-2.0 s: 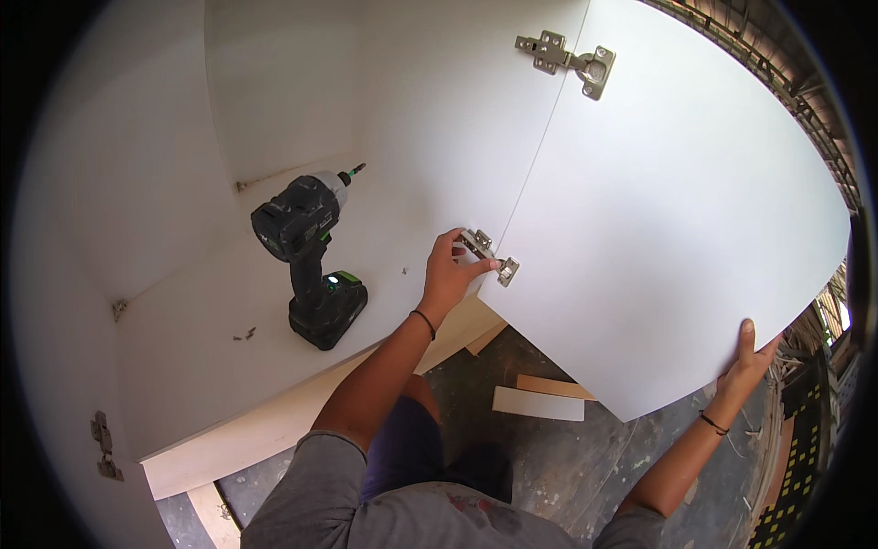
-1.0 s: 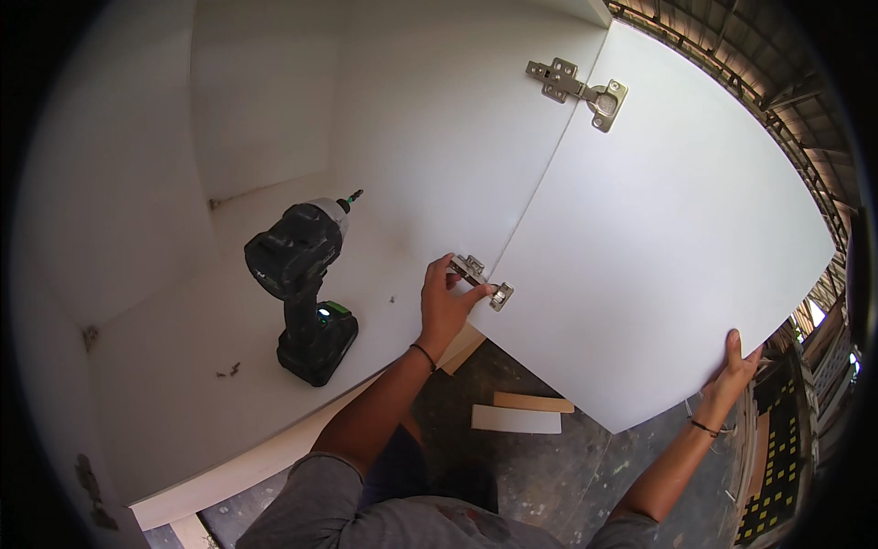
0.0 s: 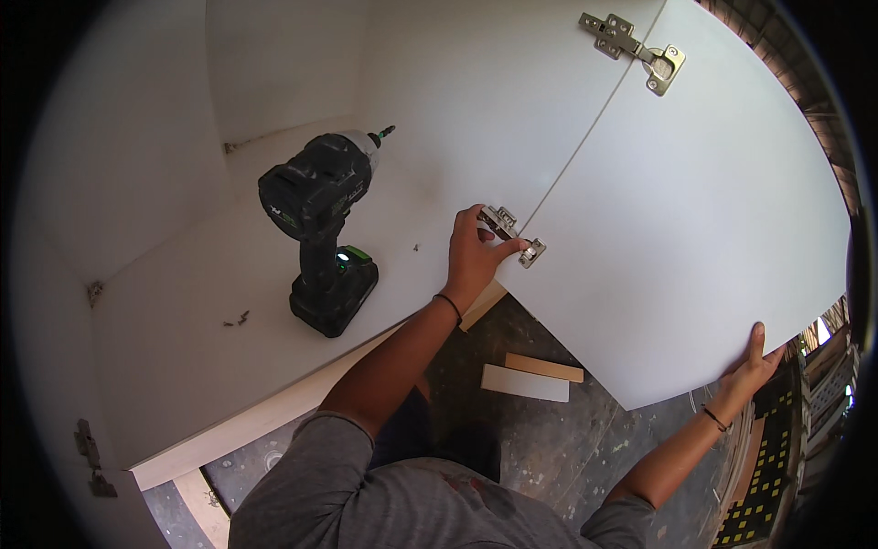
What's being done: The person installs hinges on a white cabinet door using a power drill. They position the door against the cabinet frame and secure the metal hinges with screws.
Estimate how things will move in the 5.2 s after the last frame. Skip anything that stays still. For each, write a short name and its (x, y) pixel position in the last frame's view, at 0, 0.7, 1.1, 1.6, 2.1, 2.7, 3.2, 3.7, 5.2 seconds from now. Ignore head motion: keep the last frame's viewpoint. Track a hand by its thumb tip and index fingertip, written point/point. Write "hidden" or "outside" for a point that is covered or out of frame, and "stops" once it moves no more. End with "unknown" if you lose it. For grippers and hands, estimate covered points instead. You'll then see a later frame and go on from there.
white hinged cabinet door: (686, 206) (695, 205) (692, 209) (693, 210) (680, 211) (668, 214) (669, 216) (673, 216) (690, 224)
left hand: (524, 245)/(484, 210) (527, 243)/(484, 205) (525, 243)/(479, 205) (476, 320)/(447, 260) (434, 273)/(425, 243) (419, 249)/(417, 247) (386, 92)/(380, 93) (408, 120)/(402, 121) (402, 115)/(396, 128)
right hand: (760, 321)/(773, 314) (762, 309)/(804, 316) (761, 307)/(801, 314) (760, 307)/(799, 312) (756, 300)/(794, 306) (752, 295)/(791, 298) (752, 299)/(788, 299) (756, 301)/(792, 303) (782, 285)/(822, 294)

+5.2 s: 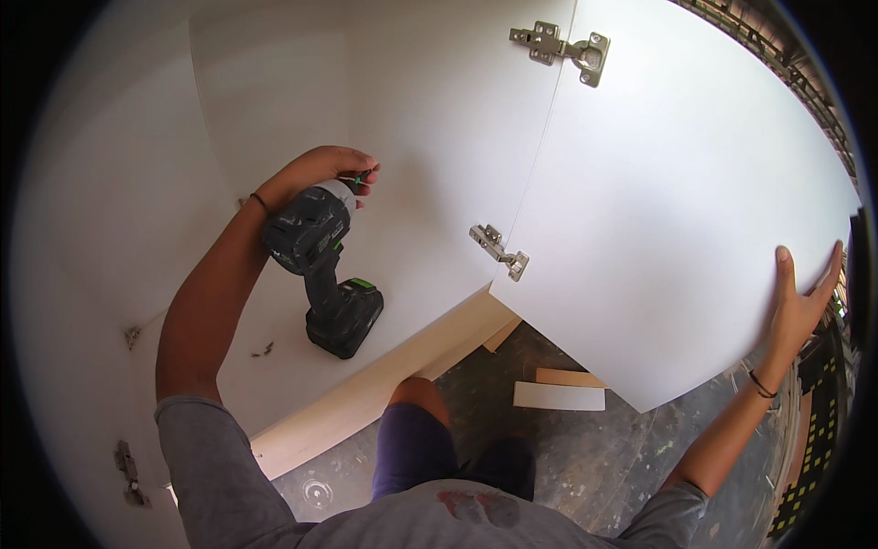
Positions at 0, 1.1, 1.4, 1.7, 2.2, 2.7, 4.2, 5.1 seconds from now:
white hinged cabinet door: (675, 203) (666, 207) (667, 203) (663, 205) (663, 207) (662, 219) stops
left hand: (375, 161)/(375, 172) (372, 159)/(381, 177) (369, 160)/(381, 175) (373, 164)/(387, 176) (377, 161)/(388, 184) (384, 158)/(396, 184) (378, 156)/(390, 186) (376, 182)/(398, 166)
right hand: (785, 242)/(832, 239) outside outside outside outside outside outside outside

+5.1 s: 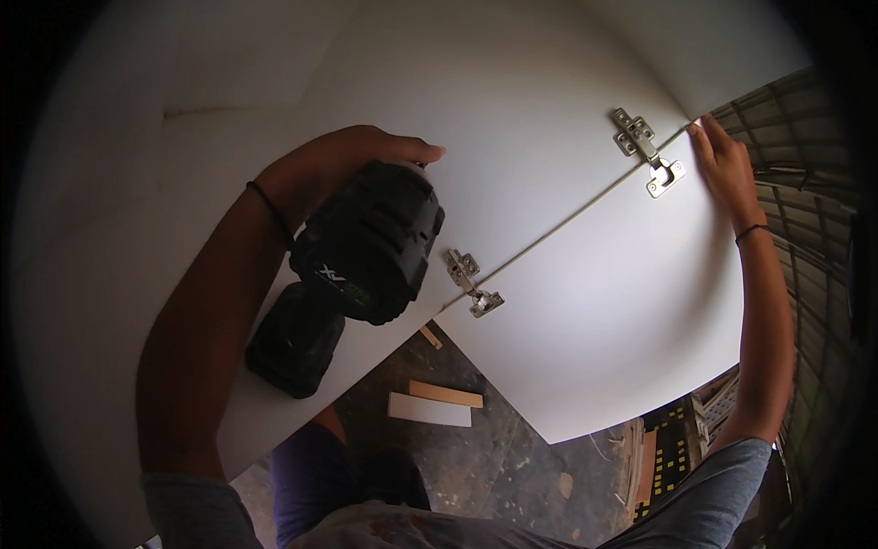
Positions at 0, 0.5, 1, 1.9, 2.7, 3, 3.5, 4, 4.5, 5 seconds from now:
black cordless drill: (346, 276) (346, 276) (346, 276) (351, 257) (558, 139) (566, 140) stops
white hinged cabinet door: (620, 298) (620, 294) (619, 293) (631, 283) stops
small metal screw: hidden (423, 160) (423, 160) (474, 157) hidden hidden hidden hidden hidden hidden
left hand: (412, 172)/(441, 164) (347, 104)/(317, 159) (245, 291)/(242, 201) (407, 247)/(402, 228) (623, 136)/(601, 127) (634, 139)/(609, 134) (632, 144)/(610, 137) (631, 141)/(610, 142) (624, 137)/(602, 145) (622, 139)/(600, 147)

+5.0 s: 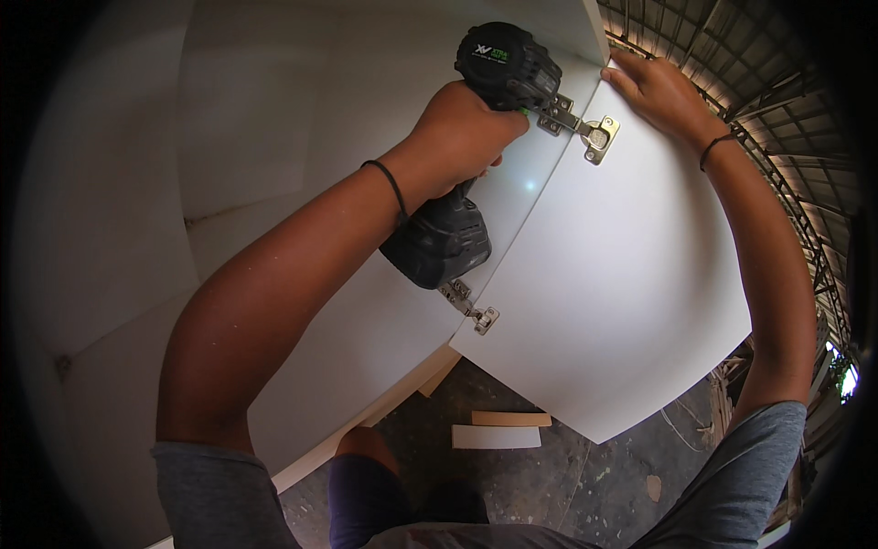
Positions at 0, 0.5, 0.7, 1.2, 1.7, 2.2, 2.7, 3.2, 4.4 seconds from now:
black cordless drill: (469, 151) (469, 149) (468, 146) (468, 146) (469, 147) (474, 150) (478, 152) (473, 162) (412, 371)
left hand: (521, 126)/(502, 144) (532, 126)/(512, 130) (529, 122)/(509, 128) (527, 121)/(511, 125) (528, 121)/(512, 126) (528, 122)/(511, 134) (530, 126)/(512, 134) (528, 132)/(512, 136) (436, 331)/(431, 335)
right hand: (609, 72)/(612, 57) (608, 75)/(609, 57) (607, 73)/(610, 57) (608, 74)/(610, 59) (609, 72)/(613, 60) (607, 71)/(611, 63) (608, 72)/(607, 52) (609, 74)/(615, 63) (769, 346)/(788, 344)

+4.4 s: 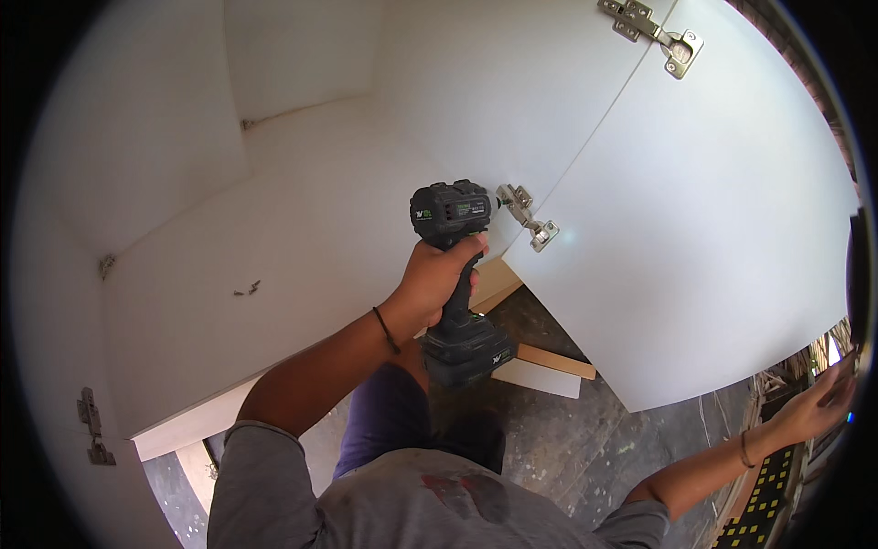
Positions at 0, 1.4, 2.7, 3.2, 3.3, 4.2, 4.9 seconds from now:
black cordless drill: (456, 279) (472, 273) (357, 413) (303, 493) (309, 495) (312, 485) (529, 463)
white hinged cabinet door: (693, 203) (689, 213) (754, 285) (432, 110) (451, 105) (442, 129) (442, 129)
left hand: (485, 238)/(482, 243) (497, 241)/(491, 243) (372, 407)/(368, 394) (319, 489)/(313, 469) (324, 494)/(319, 475) (336, 494)/(312, 465) (426, 478)/(420, 448)
right hand: (823, 376)/(838, 385) (701, 382)/(707, 371) (490, 488)/(513, 438) (336, 403)/(326, 358) (329, 390)/(314, 345) (359, 420)/(342, 375) (569, 473)/(557, 439)

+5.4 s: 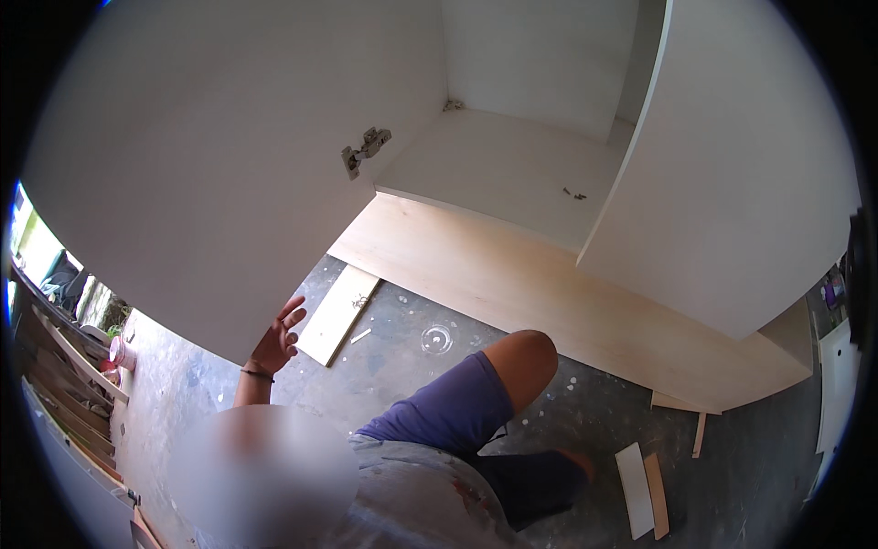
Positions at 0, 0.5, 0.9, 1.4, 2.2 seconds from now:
white hinged cabinet door: (192, 165) (406, 97) (464, 50) (471, 49) (469, 79)
left hand: (262, 304)/(298, 296) (437, 281)/(459, 275) (508, 227)/(501, 234) (528, 218)/(513, 228) (574, 246)/(579, 250)

